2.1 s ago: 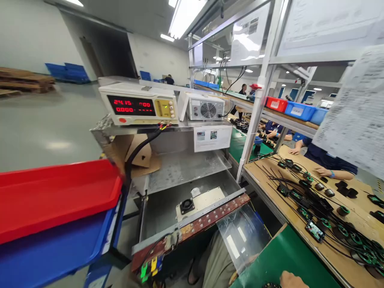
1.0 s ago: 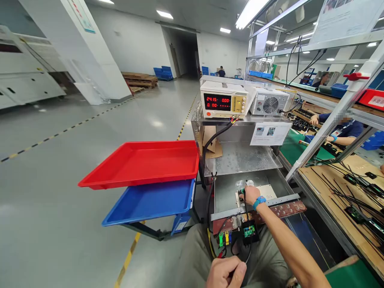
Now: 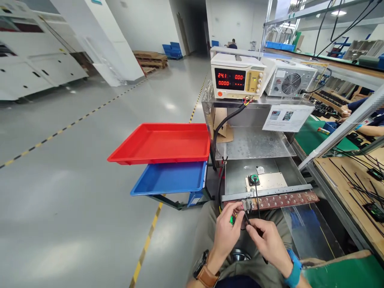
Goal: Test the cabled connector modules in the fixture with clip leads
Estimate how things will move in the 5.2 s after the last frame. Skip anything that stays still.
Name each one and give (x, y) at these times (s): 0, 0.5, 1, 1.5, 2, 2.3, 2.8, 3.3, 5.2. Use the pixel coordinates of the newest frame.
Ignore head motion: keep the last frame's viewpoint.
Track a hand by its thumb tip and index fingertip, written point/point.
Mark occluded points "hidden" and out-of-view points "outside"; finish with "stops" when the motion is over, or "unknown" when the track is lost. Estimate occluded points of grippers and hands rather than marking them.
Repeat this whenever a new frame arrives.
cabled connector module with black box: (259, 214) (262, 225) (262, 228) (260, 230) (258, 230) (257, 230) (255, 230) (254, 230) (256, 212)
left hand: (240, 212)/(241, 206) (235, 222)/(236, 221) (232, 221)/(230, 215) (229, 229)/(233, 220) (226, 225)/(231, 219) stops
right hand: (248, 226)/(249, 234) (247, 240)/(243, 227) (242, 233)/(239, 227) (237, 230)/(233, 232) (236, 227)/(230, 229) (234, 227)/(228, 227) (230, 228)/(226, 226) (230, 226)/(226, 226) (235, 207)/(230, 212)

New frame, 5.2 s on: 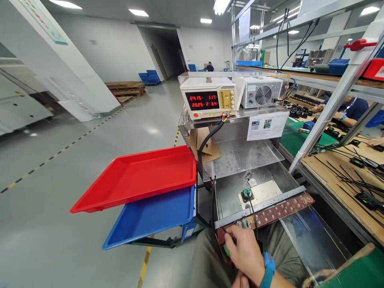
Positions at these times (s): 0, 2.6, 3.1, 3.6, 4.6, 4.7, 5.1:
cabled connector module with black box: hidden hidden (283, 255) (225, 212) (267, 258) (269, 262) (262, 241)

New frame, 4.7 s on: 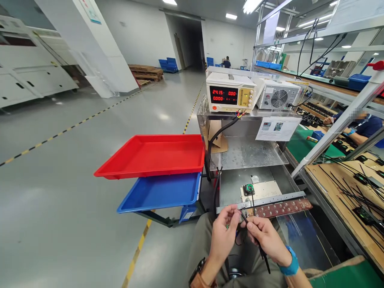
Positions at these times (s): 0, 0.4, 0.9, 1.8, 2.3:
cabled connector module with black box: (262, 251) (258, 232) (258, 245) (256, 246) (254, 246)
left hand: (237, 217)/(238, 214) (237, 231)/(238, 230) (223, 241)/(227, 232) (220, 243)/(228, 234) (219, 242)/(227, 234)
right hand: (247, 223)/(244, 232) (244, 244)/(238, 255) (231, 237)/(228, 247) (229, 238)/(223, 247) (226, 240)/(219, 247)

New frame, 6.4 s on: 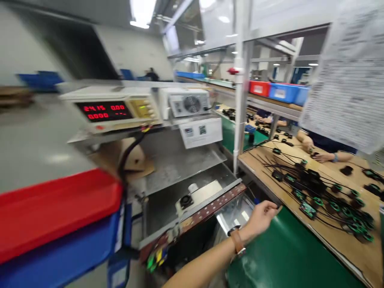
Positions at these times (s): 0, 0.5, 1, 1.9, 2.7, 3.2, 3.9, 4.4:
cabled connector module with black box: hidden (235, 247) (164, 240) (180, 248) (194, 241) (203, 246) stops
left hand: (274, 211)/(275, 208) (226, 241)/(258, 237) outside/(155, 273) (217, 275)/(203, 281) (159, 282)/outside (149, 274)/(159, 274) (159, 277)/(166, 267) (155, 278)/(164, 269)

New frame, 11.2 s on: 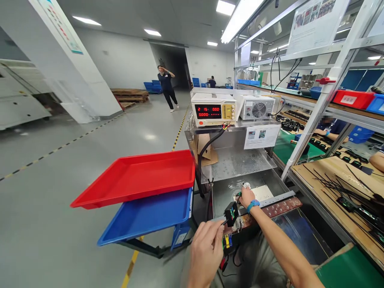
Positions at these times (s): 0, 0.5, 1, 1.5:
cabled connector module with black box: (231, 214) (252, 231) (259, 229) (265, 242)
left hand: (221, 228)/(225, 224) (280, 278)/(274, 278) (235, 233)/(236, 240) (219, 244)/(220, 248)
right hand: (238, 197)/(242, 192) (238, 214)/(235, 221) (245, 247)/(241, 246) (235, 253)/(233, 256)

